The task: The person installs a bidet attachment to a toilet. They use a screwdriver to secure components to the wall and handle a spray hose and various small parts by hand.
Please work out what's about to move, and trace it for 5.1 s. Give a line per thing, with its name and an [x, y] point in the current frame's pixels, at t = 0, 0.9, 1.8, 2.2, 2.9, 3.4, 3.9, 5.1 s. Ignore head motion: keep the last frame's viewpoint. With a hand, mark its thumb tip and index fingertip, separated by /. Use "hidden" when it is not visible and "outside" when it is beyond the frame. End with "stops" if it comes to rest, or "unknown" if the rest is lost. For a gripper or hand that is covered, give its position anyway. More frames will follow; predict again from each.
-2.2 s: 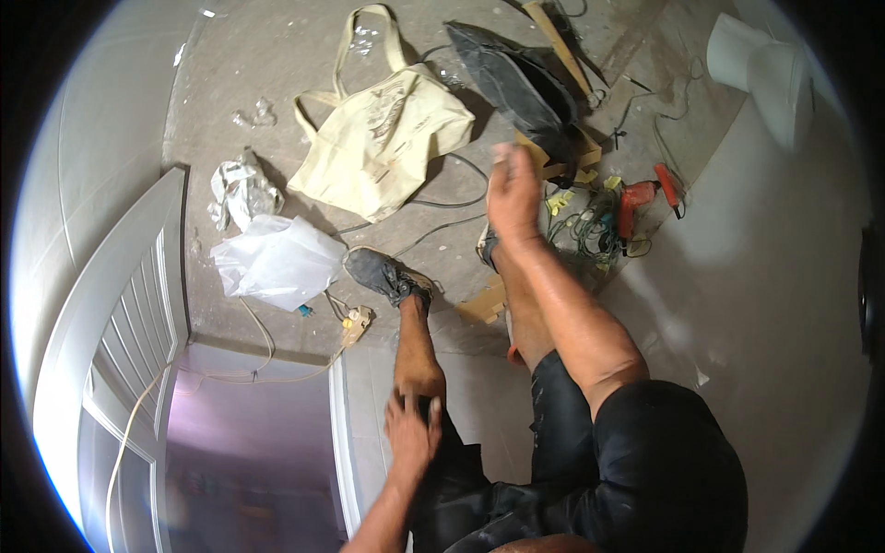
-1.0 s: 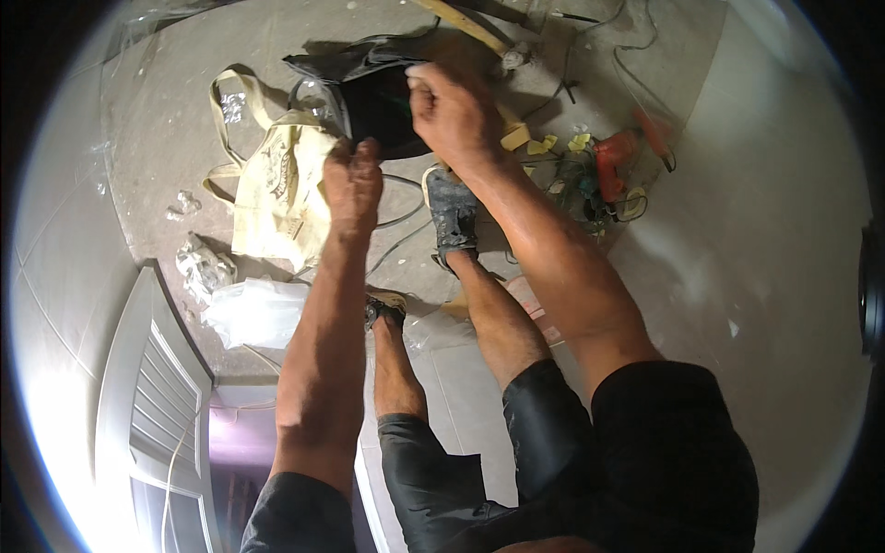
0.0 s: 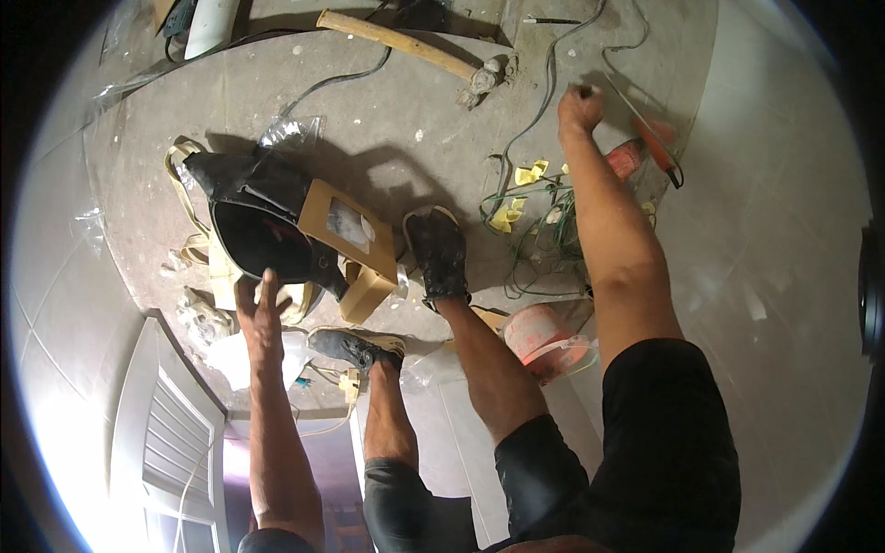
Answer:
black pencil: [552, 21] hidden hidden [317, 500] [348, 494] [347, 491] [323, 507] [448, 343]
cigarette: hidden [340, 348] [426, 298] [295, 248] [303, 244] [311, 246] [428, 338] [542, 336]
left hand: [269, 271]/[265, 266] [336, 357]/[333, 319] [345, 457]/[333, 451] [369, 476]/[356, 471] [384, 479]/[375, 475] [382, 475]/[373, 471] [360, 469]/[351, 464] [500, 334]/[486, 324]
right hand: [576, 83]/[580, 84] [360, 349]/[358, 336] [415, 290]/[411, 285] [295, 248]/[295, 241] [304, 244]/[308, 239] [313, 245]/[316, 228] [419, 332]/[424, 331] [552, 336]/[539, 336]

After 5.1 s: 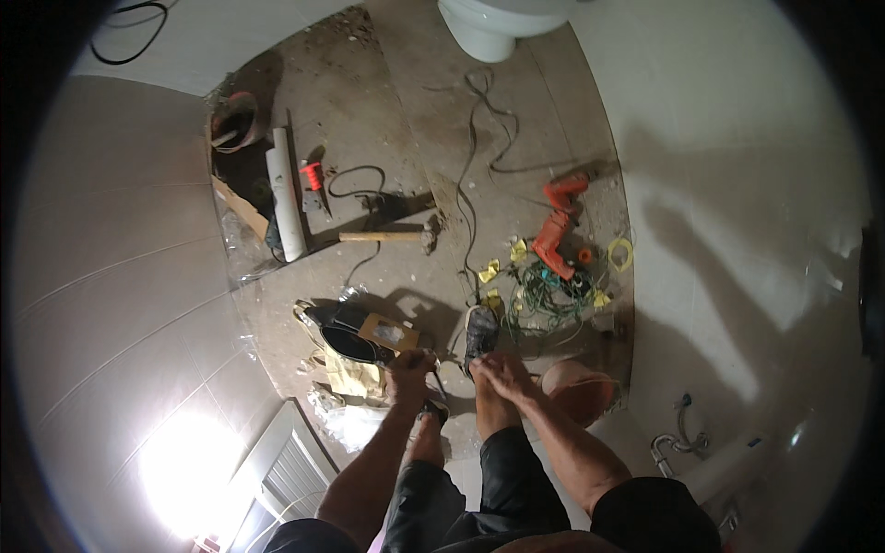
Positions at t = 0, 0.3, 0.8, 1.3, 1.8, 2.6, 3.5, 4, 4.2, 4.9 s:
black pencil: [437, 380] [442, 372] [374, 443] [330, 486] [244, 379] [205, 342] [295, 39] outside outside outside
cigarette: [476, 362] hidden hidden hidden hidden hidden [374, 25] outside outside [420, 4]
left hand: [428, 358]/[425, 356] [440, 359]/[439, 360] [363, 393]/[361, 380] [338, 480]/[341, 482] [246, 377]/[250, 375] [212, 331]/[207, 331] [289, 33]/[291, 40] outside outside outside
right hand: [476, 359]/[481, 365] [451, 385]/[460, 387] [468, 379]/[470, 375] [588, 338]/[590, 343] [577, 253]/[580, 259] [388, 47]/[398, 46] [368, 22]/[374, 24] outside outside outside/[423, 6]

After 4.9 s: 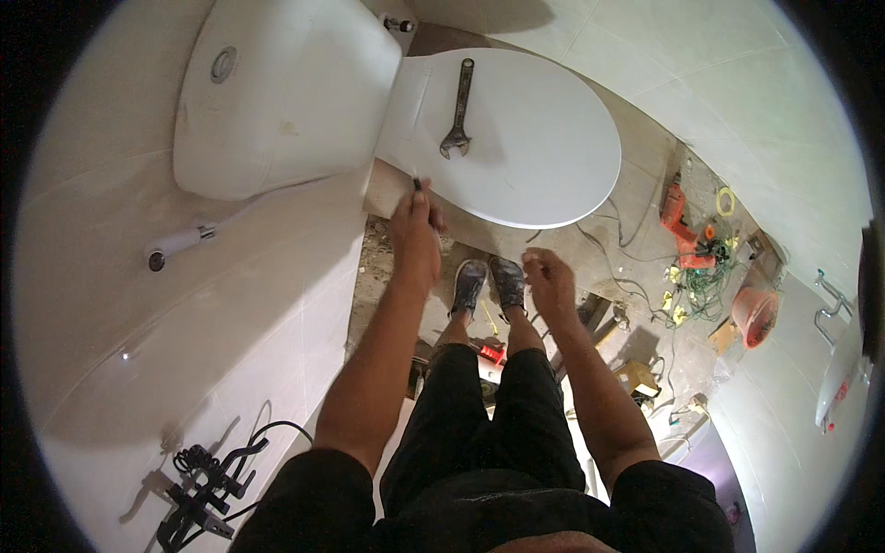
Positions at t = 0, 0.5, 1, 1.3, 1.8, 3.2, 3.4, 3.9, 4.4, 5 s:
black zippered tool bag: [633, 390] [633, 390] [633, 390] [633, 390] [633, 390] [633, 390] [633, 390] [633, 390] [623, 401] [614, 389]
black pencil: [418, 187] [407, 135] [439, 136] [438, 94] [220, 64] hidden hidden hidden hidden hidden
adjustable wrench: [460, 108] [465, 92] [536, 138] [577, 320] [557, 409] [546, 423] [540, 426] [583, 430] hidden hidden
cigarette: [530, 263] hidden hidden hidden hidden [586, 343] [630, 366] [635, 391] [601, 381] hidden
left hand: [429, 193]/[435, 185] [409, 146]/[409, 135] [435, 152]/[434, 142] [436, 109]/[432, 93] [219, 84]/[208, 80] [585, 353]/[588, 337] [630, 373]/[632, 359] [635, 395]/[633, 390] [603, 382]/[601, 378] [600, 389]/[599, 383]
right hand: [527, 258]/[526, 254] [457, 125]/[476, 112] [515, 180]/[518, 186] [555, 345]/[563, 339] [540, 416]/[547, 417] [532, 425]/[526, 423] [528, 424]/[520, 423] [574, 425]/[571, 420] [618, 406]/[622, 409] [605, 409]/[606, 406]

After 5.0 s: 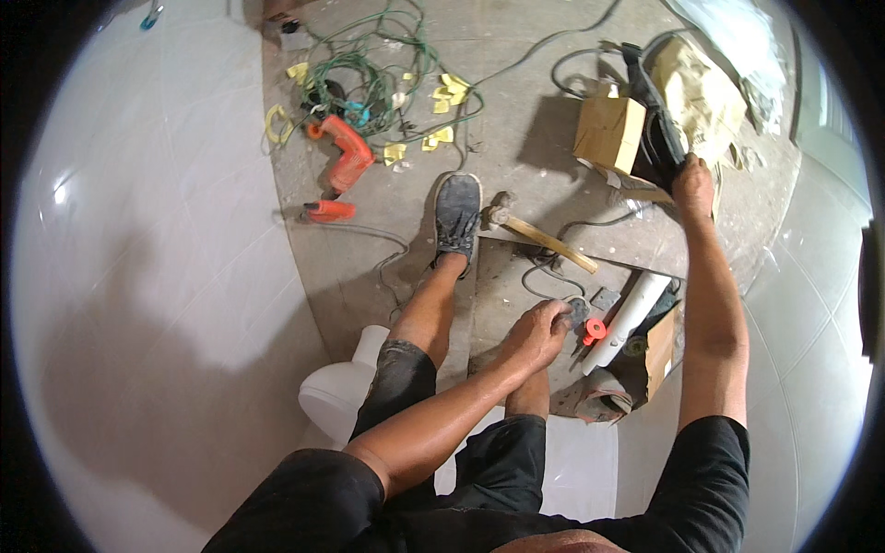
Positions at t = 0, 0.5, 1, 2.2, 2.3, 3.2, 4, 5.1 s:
black zippered tool bag: [655, 135] [668, 149] [668, 149] [661, 135] [658, 134] [548, 76] [523, 103] [523, 103]
black rubber gasket ring: [325, 101] [325, 101] [325, 101] [325, 101] [325, 101] [325, 101] [325, 101] [306, 122]
tangled green wire: [362, 80] [362, 80] [362, 80] [362, 80] [362, 80] [362, 80] [389, 65] [422, 93]
left hand: [566, 321]/[565, 309] [567, 319]/[568, 309] [546, 302]/[546, 293] [575, 322]/[566, 317] [573, 321]/[565, 316] [541, 280]/[544, 277] [529, 245]/[533, 251] [508, 245]/[518, 245]
right hand: [689, 167]/[686, 160] [584, 139]/[583, 119] [427, 133]/[428, 124] [651, 177]/[678, 162] [648, 177]/[674, 163] [555, 58]/[596, 67] [326, 72]/[314, 62] [324, 113]/[318, 95]

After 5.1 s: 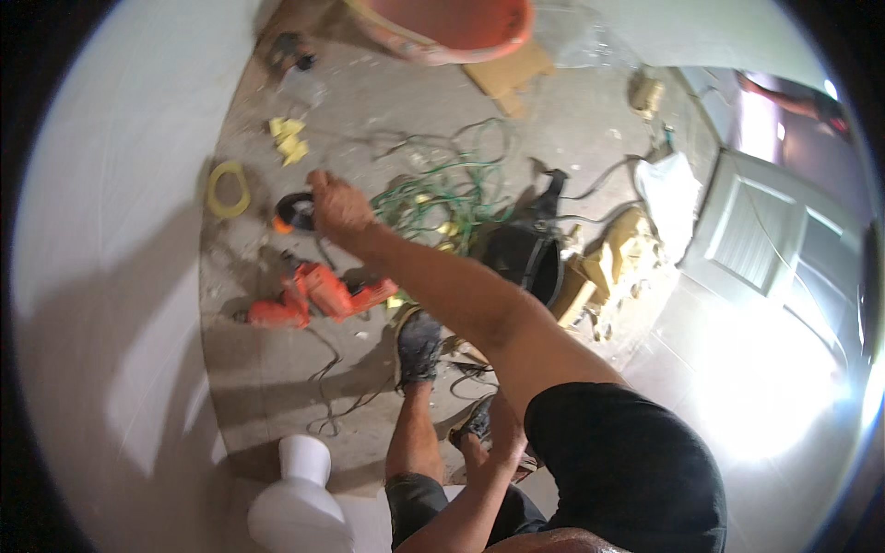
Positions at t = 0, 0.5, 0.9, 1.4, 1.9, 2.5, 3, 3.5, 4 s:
black rubber gasket ring: [297, 213] [526, 287] [642, 411] outside outside outside outside outside outside
left hand: [530, 392]/[527, 388] [535, 393]/[525, 396] [555, 431]/[555, 422] outside outside outside outside outside outside/[624, 551]
right hand: [320, 207]/[317, 179] [534, 326]/[547, 288] [613, 445]/[653, 431] outside outside outside outside outside outside/[666, 549]

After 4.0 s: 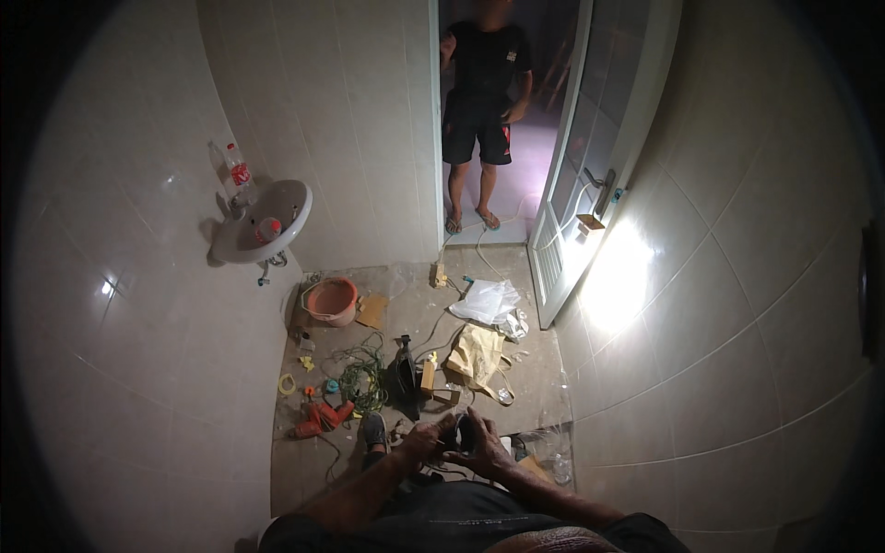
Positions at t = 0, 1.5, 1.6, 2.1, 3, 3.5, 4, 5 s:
black rubber gasket ring: [460, 431] [462, 427] [466, 426] [463, 433] [552, 502] [552, 475] [565, 489] hidden
left hand: [448, 416]/[454, 435] [437, 414]/[455, 425] [439, 415]/[461, 425] [438, 419]/[461, 430] [345, 481]/[339, 478] [298, 292]/[299, 277] unknown
right hand: [446, 456]/[473, 405] [490, 420]/[475, 423] [492, 419]/[478, 422] [492, 425]/[478, 430] [557, 490]/[558, 495] [560, 459]/[566, 460] [575, 475]/[579, 479] [561, 480]/[563, 484]

